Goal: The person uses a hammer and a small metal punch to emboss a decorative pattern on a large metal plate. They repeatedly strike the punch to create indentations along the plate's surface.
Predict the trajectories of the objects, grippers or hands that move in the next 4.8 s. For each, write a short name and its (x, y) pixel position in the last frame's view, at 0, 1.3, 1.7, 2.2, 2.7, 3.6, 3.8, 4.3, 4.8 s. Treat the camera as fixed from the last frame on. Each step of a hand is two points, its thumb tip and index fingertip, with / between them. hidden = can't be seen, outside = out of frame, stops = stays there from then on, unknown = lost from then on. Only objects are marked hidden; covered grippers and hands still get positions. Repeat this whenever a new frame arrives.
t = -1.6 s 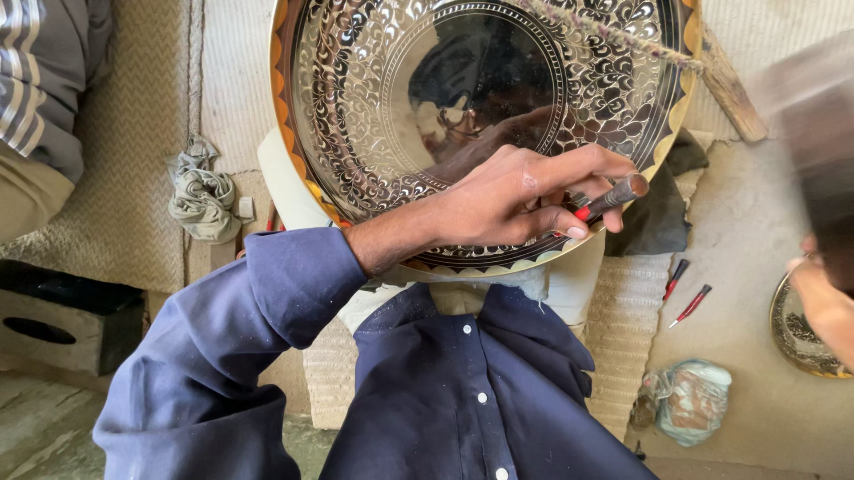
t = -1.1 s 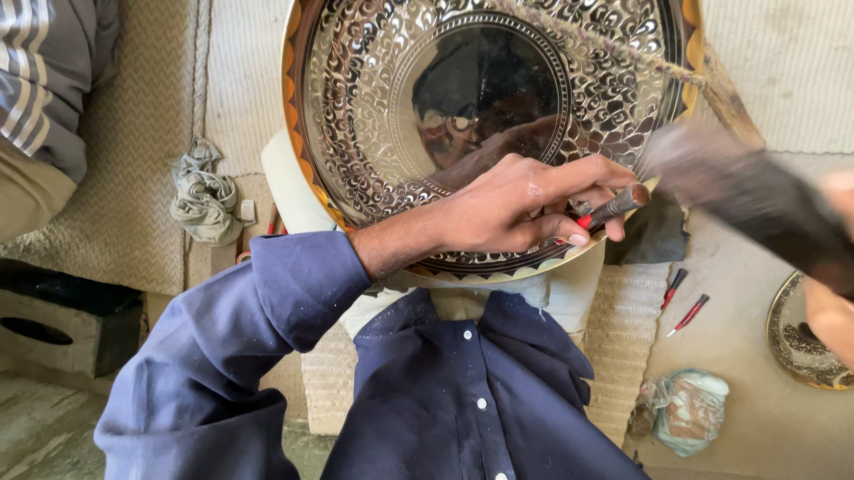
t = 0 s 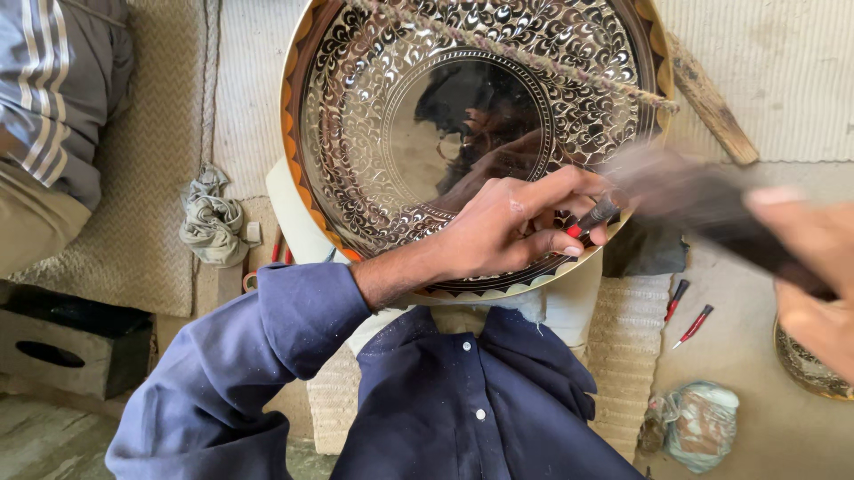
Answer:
dark wooden mallet stick: (721, 213) (686, 173) (699, 136) (670, 179) (737, 136) (834, 147) (664, 155) (828, 181) (665, 176)
metal punch with red band: (595, 216) (593, 197) (599, 193) (595, 201) (597, 198) (584, 184) (576, 181) (590, 186) (577, 200)
left hand: (582, 251)/(615, 184) (585, 218)/(613, 172) (594, 222)/(618, 171) (589, 226)/(611, 178) (582, 228)/(606, 166) (578, 213)/(592, 156) (587, 201)/(595, 144) (581, 214)/(598, 151) (573, 221)/(589, 170)
right hand: (777, 269)/(803, 250) (752, 224)/(784, 143) (755, 234)/(743, 141) (756, 225)/(743, 131) (757, 218)/(780, 114) (769, 223)/(761, 149) (755, 209)/(739, 137) (764, 211)/(779, 137) (746, 216)/(729, 128)

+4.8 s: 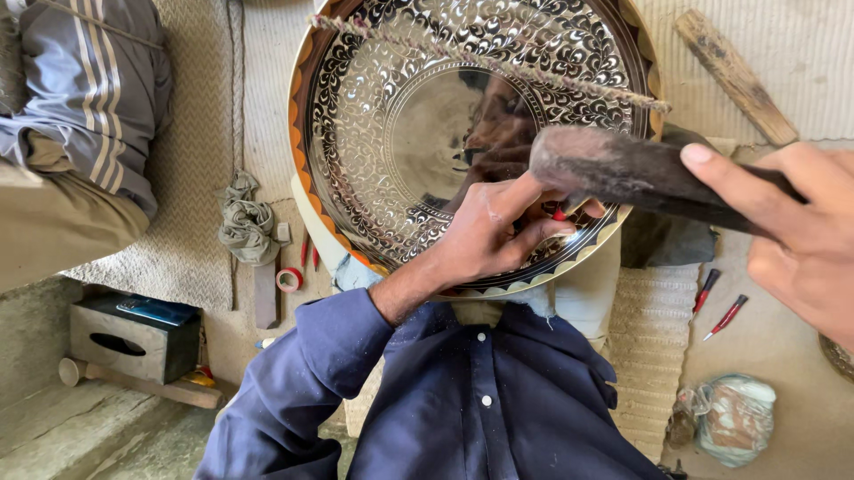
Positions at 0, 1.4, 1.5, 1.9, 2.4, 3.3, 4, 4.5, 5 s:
dark wooden mallet stick: (660, 180) (686, 191) (725, 163) (674, 157) outside (643, 172) (724, 116) (674, 153) (663, 151)
metal punch with red band: (567, 208) (568, 212) (575, 206) (557, 188) (556, 194) (553, 199) (561, 189) (559, 194) (546, 184)
left hand: (564, 228)/(577, 178) (564, 234)/(581, 190) (556, 228)/(581, 176) (565, 212)/(568, 159) (556, 214)/(562, 163) (549, 215)/(558, 174) (548, 216)/(558, 169) (540, 211)/(558, 168) (551, 206)/(550, 158)
right hand: (750, 220)/(725, 131) (802, 218)/(774, 136) (812, 235)/(766, 165) (788, 224)/(768, 164) (793, 207)/(807, 163) (744, 199)/(701, 125) (784, 199)/(732, 140) (783, 195)/(764, 154) unknown

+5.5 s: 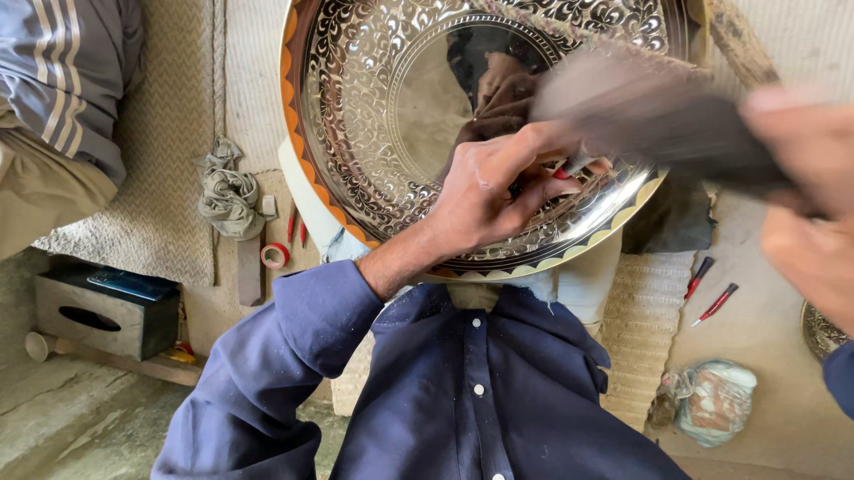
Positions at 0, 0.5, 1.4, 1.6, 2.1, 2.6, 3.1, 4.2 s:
dark wooden mallet stick: (674, 127) (706, 117) (749, 109) (780, 107) (697, 131) (713, 170) (742, 240) (705, 153)
metal punch with red band: (574, 164) (579, 160) (579, 162) (581, 162) (576, 166) (563, 164) (600, 161) (594, 163)
left hand: (567, 183)/(579, 129) (567, 189)/(580, 134) (563, 189)/(581, 135) (564, 189)/(581, 135) (562, 186)/(581, 140) (566, 166)/(570, 119) (580, 178)/(609, 123) (579, 187)/(613, 129)
right hand: (774, 197)/(789, 113) (768, 190)/(766, 106) (754, 190)/(748, 164) (759, 202)/(756, 198) (764, 178)/(762, 168) unknown

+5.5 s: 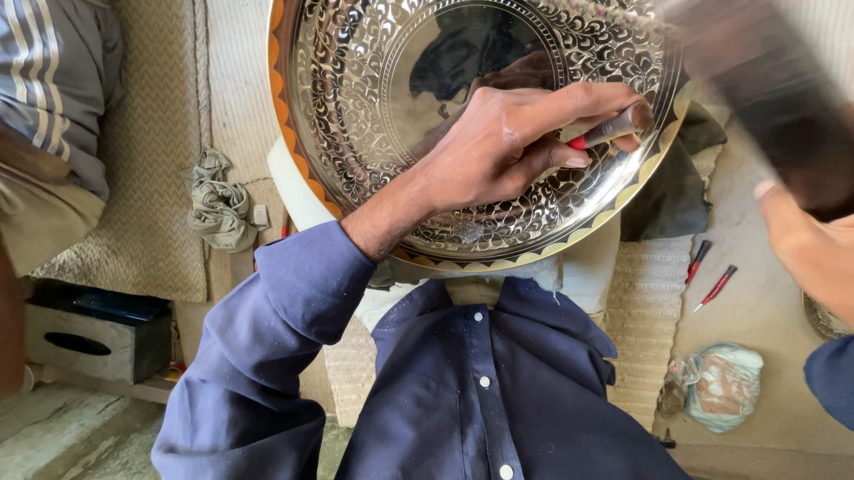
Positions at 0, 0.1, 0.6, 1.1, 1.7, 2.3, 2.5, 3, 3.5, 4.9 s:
dark wooden mallet stick: (774, 100) (774, 98) (806, 101) (732, 102) (764, 220) (724, 246) (706, 240) (720, 224) (675, 179) (605, 96)
metal punch with red band: (610, 129) (611, 128) (607, 128) (599, 124) hidden hidden hidden (433, 197) (479, 175) (490, 168)
large engraved metal plate: (476, 75) (476, 75) (476, 75) (476, 75) (476, 75) (483, 79) (496, 75) (492, 75) (484, 57) (484, 57)
left hand: (583, 158)/(615, 96) (584, 159)/(615, 95) (583, 157)/(621, 90) (579, 151)/(611, 85) (491, 449)/(536, 385) (389, 461)/(393, 390) (371, 425)/(358, 354) (465, 217)/(422, 159) (497, 200)/(475, 148) (502, 199)/(489, 149)
right hand: (782, 178)/(800, 141) (777, 182)/(794, 153) (786, 190)/(801, 159) (781, 189)/(795, 157) (673, 231)/(782, 191) (623, 239)/(743, 218) (623, 238)/(745, 218) (612, 244)/(685, 220) (659, 256)/(714, 183) (717, 179)/(641, 80)

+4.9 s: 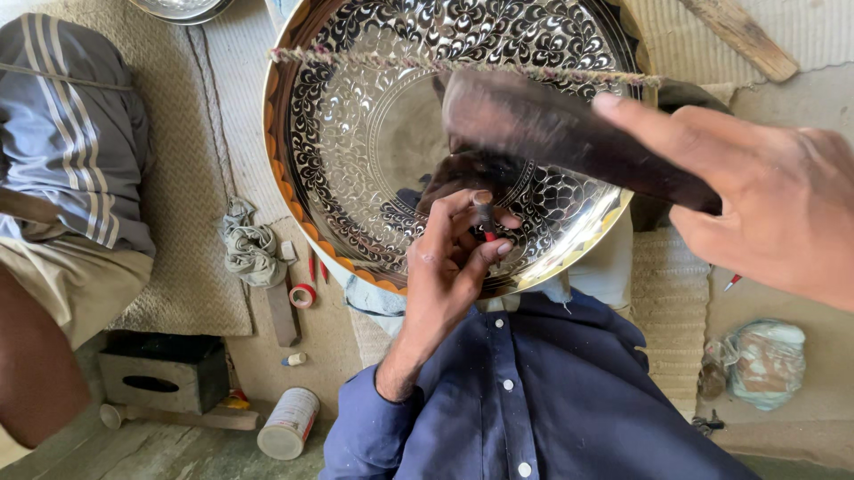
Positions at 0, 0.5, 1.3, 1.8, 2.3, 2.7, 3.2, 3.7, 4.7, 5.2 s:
dark wooden mallet stick: (580, 140) (580, 171) (585, 154) (578, 169) (680, 84) (572, 180) (587, 143) (579, 184) (585, 181) (568, 188)
right hand: (701, 204)/(610, 127) (696, 196)/(603, 121) (710, 199)/(610, 132) (712, 197)/(615, 138) (687, 170)/(682, 62) (699, 196)/(603, 149) (688, 198)/(612, 127) (700, 200)/(606, 149) (698, 193)/(612, 140) (701, 195)/(598, 140)

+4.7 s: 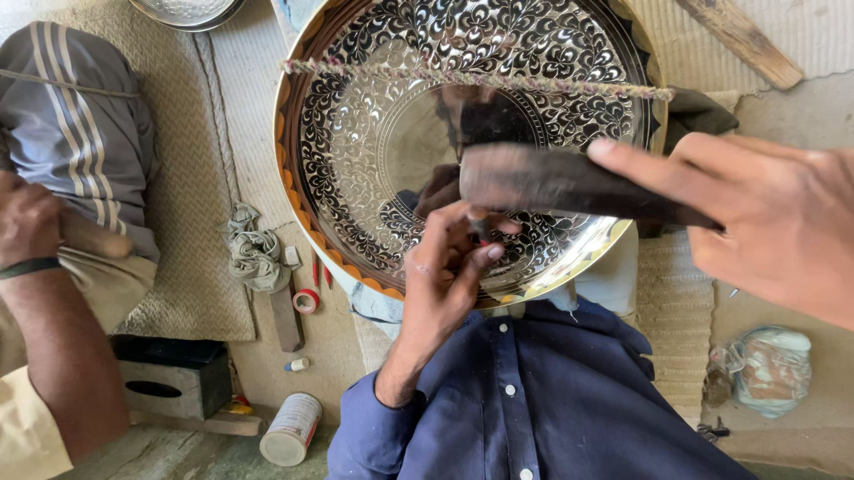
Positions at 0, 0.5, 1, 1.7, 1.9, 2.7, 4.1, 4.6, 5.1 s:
dark wooden mallet stick: (584, 187) (567, 194) (574, 165) (592, 162) (598, 162) (595, 165) (722, 229) (762, 195) (771, 234)
metal punch with red band: (480, 229) (483, 235) (484, 227) (489, 226) (488, 226) (490, 228) (441, 227) (493, 225) (485, 223)
left hand: (493, 246)/(485, 208) (493, 245)/(478, 207) (498, 250)/(481, 206) (499, 252)/(485, 207) (500, 252)/(487, 207) (500, 253)/(489, 207) (462, 241)/(431, 206) (485, 239)/(487, 206) (483, 238)/(485, 207)
right hand: (696, 199)/(610, 147) (699, 201)/(597, 147) (681, 197)/(641, 104) (701, 221)/(616, 147) (705, 222)/(622, 146) (697, 221)/(615, 154) (610, 270)/(659, 243) (669, 262)/(701, 256) (688, 246)/(705, 244)

